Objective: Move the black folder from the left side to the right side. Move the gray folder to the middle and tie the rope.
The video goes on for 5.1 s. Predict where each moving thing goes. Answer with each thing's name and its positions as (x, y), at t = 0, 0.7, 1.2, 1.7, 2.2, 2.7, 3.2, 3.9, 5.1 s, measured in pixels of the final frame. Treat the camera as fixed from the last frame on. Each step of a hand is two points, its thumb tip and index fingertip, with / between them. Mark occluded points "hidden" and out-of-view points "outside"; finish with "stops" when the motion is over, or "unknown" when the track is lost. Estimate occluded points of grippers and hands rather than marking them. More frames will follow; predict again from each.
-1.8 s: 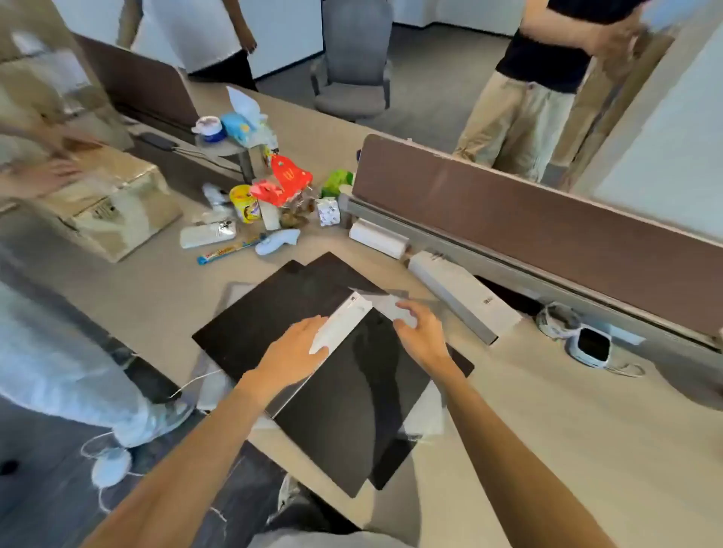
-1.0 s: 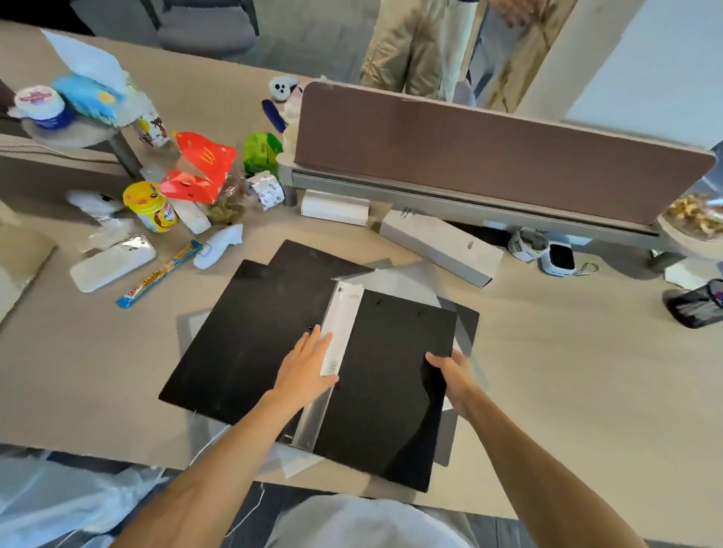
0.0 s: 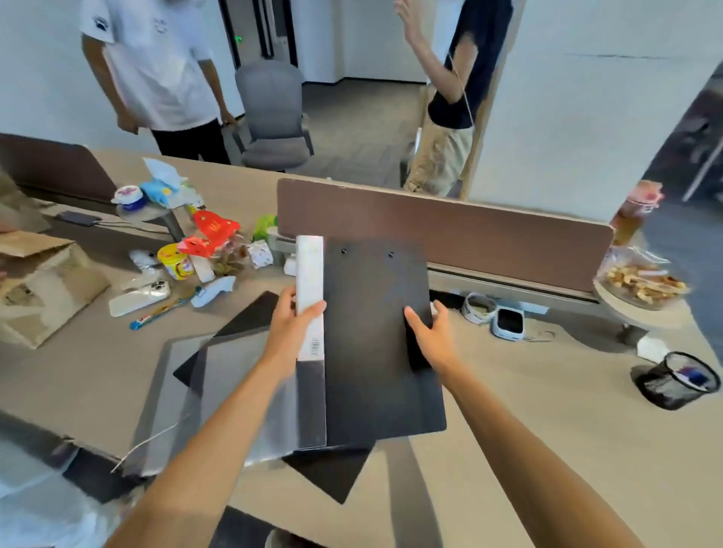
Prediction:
black folder with white spine label: (371, 341) (598, 489) (591, 468) stops
translucent gray folder with string tie: (251, 390) (251, 390) (251, 390) (272, 370) (226, 338) (287, 273) (401, 330) (355, 393) (376, 400)
left hand: (326, 307)/(314, 294) (541, 441)/(535, 415) (421, 415)/(423, 396) (294, 405)/(295, 383) (278, 376)/(284, 355) (267, 289)/(260, 275) (356, 320)/(352, 309) (342, 390)/(342, 371) (371, 448)/(373, 412)
right hand: (407, 310)/(421, 299) (650, 492)/(659, 485) (480, 419)/(482, 415) (388, 404)/(398, 394) (361, 360)/(355, 342) (390, 296)/(382, 277) (452, 339)/(463, 320) (450, 448)/(444, 453) (419, 424)/(415, 421)

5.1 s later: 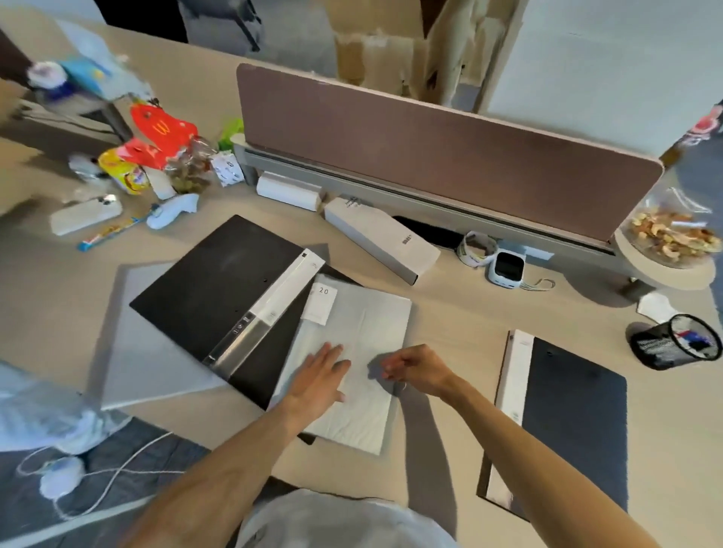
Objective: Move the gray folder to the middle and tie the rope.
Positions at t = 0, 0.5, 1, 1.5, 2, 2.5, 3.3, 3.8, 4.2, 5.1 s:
translucent gray folder with string tie: (345, 362) (339, 357) (339, 358) (340, 359) (340, 356) (338, 358) (340, 360) (340, 360) (341, 367) (549, 451)
left hand: (342, 393)/(347, 356) (325, 389)/(338, 372) (345, 391)/(360, 357) (347, 390)/(365, 356) (344, 390)/(358, 354) (345, 388)/(361, 352) (345, 389)/(361, 353) (335, 370)/(342, 342) (313, 348)/(292, 323) (510, 402)/(506, 387)
right hand: (394, 376)/(390, 372) (368, 360)/(368, 346) (404, 363)/(400, 360) (388, 382)/(387, 383) (384, 354)/(385, 345) (393, 367)/(396, 371) (380, 371)/(386, 376) (391, 369)/(390, 370) (389, 373)/(403, 360) (621, 453)/(630, 445)

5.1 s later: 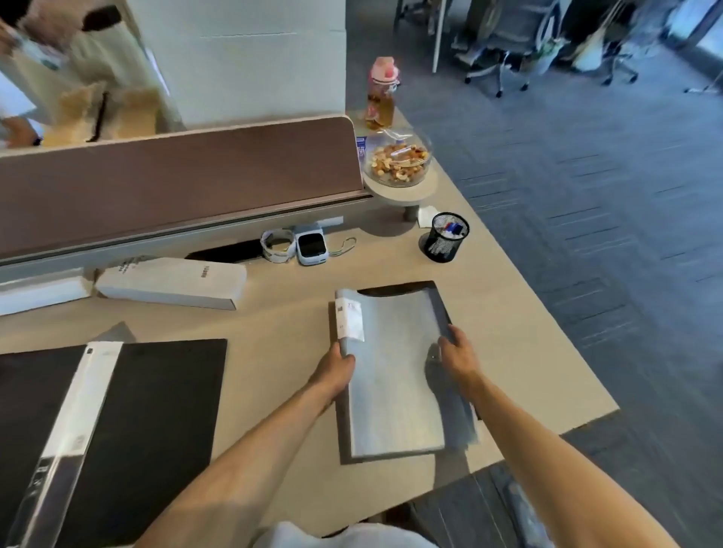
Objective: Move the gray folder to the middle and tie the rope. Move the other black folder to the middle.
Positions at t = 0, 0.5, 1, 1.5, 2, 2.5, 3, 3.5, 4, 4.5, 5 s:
translucent gray folder with string tie: (401, 373) (419, 351) (414, 344) stops
black folder with white spine label: (73, 435) (73, 435) (73, 435) (73, 435) (68, 440) (65, 442) (48, 347) (183, 363) (282, 406) (277, 412) (297, 387)
left hand: (352, 358)/(351, 346) (366, 351)/(364, 332) (322, 356)/(312, 343) (140, 445)/(136, 430) (77, 468)/(51, 436) (50, 460)/(36, 433) outside (86, 355)/(78, 347) (214, 394)/(216, 384) (195, 411)/(198, 388) (277, 378)/(275, 354)
right hand: (441, 340)/(447, 328) (453, 329)/(450, 324) (376, 321)/(379, 306) (225, 379)/(235, 365) (181, 393)/(213, 379) (149, 393)/(161, 367) (87, 310)/(75, 281) (226, 321)/(230, 287) (303, 372)/(313, 344) (307, 386)/(318, 361) (400, 350)/(401, 342)

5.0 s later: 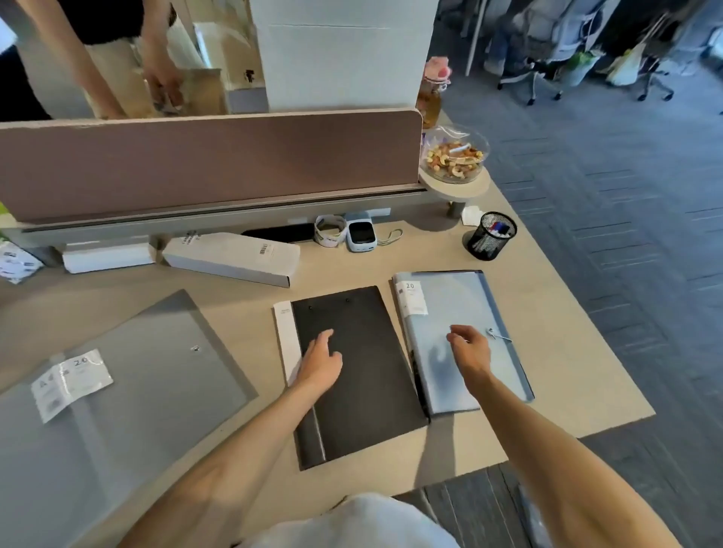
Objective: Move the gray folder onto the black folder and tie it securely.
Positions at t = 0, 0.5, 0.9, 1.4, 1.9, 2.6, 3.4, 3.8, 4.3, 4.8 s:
translucent gray folder with string tie: (461, 339) (462, 340) (465, 340) (391, 357) (358, 372) (338, 366) (371, 351) (428, 339) (422, 329) (422, 329)
left hand: (336, 352)/(332, 330) (433, 336)/(416, 326) (441, 326)/(426, 328) (359, 352)/(350, 344) (305, 365)/(294, 361) (296, 351)/(291, 334) (336, 334)/(324, 326) (399, 326)/(376, 313) (319, 342)/(300, 320) (115, 437)/(94, 417)
right hand: (451, 337)/(451, 330) (501, 327)/(505, 335) (500, 328)/(513, 337) (427, 320)/(426, 329) (399, 340)/(398, 348) (391, 340)/(390, 347) (413, 330)/(416, 325) (450, 324)/(455, 323) (372, 315)/(368, 306) (207, 361)/(218, 353)

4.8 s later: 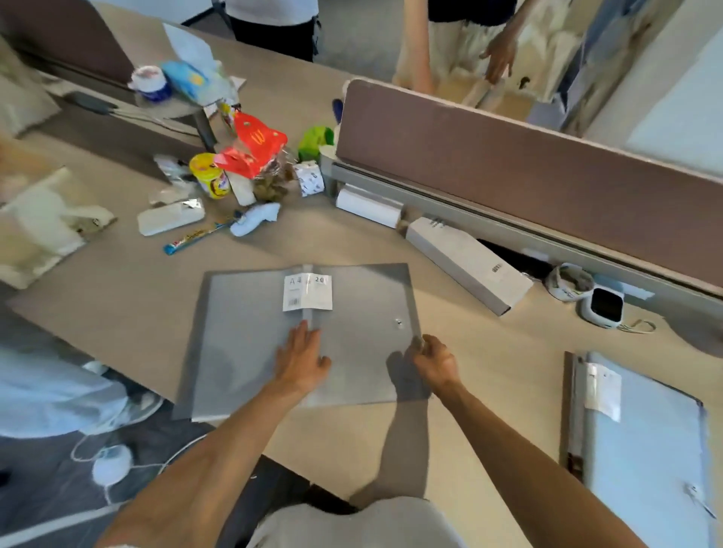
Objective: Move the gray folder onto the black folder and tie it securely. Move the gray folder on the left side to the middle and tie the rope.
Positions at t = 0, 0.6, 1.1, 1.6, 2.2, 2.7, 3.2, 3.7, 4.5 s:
translucent gray folder with string tie: (305, 339) (305, 336) (305, 336) (394, 259) (456, 324) (384, 356) (368, 349) (379, 334) (387, 351)
left hand: (325, 357)/(316, 329) (320, 409)/(329, 348) (311, 398)/(314, 361) (333, 301)/(349, 305) (405, 353)/(408, 338) (343, 355)/(335, 342) (324, 351)/(320, 326) (331, 341)/(330, 318) (370, 356)/(374, 330)
right hand: (415, 344)/(420, 340) (418, 344)/(425, 336) (409, 333)/(404, 332) (485, 258)/(475, 252) (529, 335)/(526, 322) (428, 380)/(432, 382) (415, 357)/(424, 348) (436, 364)/(431, 358) (439, 416)/(435, 380)

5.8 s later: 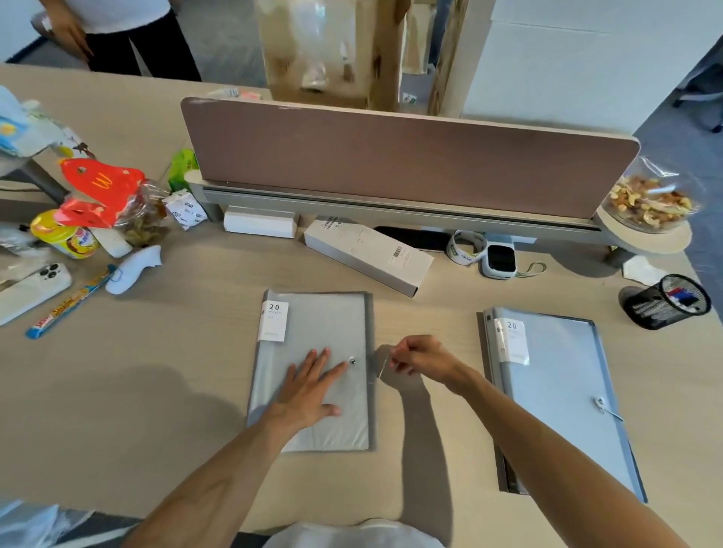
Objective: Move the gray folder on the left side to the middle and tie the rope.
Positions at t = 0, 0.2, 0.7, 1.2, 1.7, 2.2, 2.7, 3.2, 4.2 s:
left hand: (339, 408)/(343, 358) (338, 412)/(338, 360) (337, 411)/(309, 354) stops
right hand: (393, 353)/(396, 362) (363, 351)/(363, 359) (341, 359)/(340, 364) (370, 357)/(375, 364) (349, 372)/(346, 366) (361, 355)/(370, 357) (344, 368)/(345, 358) (343, 358)/(342, 347) (354, 370)/(363, 377)

